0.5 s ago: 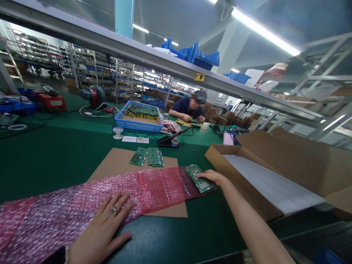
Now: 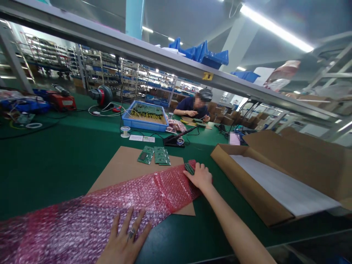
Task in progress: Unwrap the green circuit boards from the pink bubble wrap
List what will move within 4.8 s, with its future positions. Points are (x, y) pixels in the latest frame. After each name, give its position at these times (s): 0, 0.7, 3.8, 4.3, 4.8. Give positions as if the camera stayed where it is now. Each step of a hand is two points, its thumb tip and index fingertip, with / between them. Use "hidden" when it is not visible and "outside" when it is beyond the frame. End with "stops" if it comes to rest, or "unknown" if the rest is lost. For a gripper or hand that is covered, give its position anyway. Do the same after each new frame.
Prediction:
long pink bubble wrap sheet: (113, 209) (111, 213) (126, 201) (111, 184) (104, 178)
green circuit board: (190, 170) (196, 169) (189, 180) (194, 177) (197, 177)
left hand: outside/(153, 224) (139, 259)/(154, 228) unknown
right hand: (188, 169)/(197, 166) (194, 173)/(198, 166) (190, 180)/(194, 165) (194, 184)/(196, 167) (194, 173)/(197, 170)

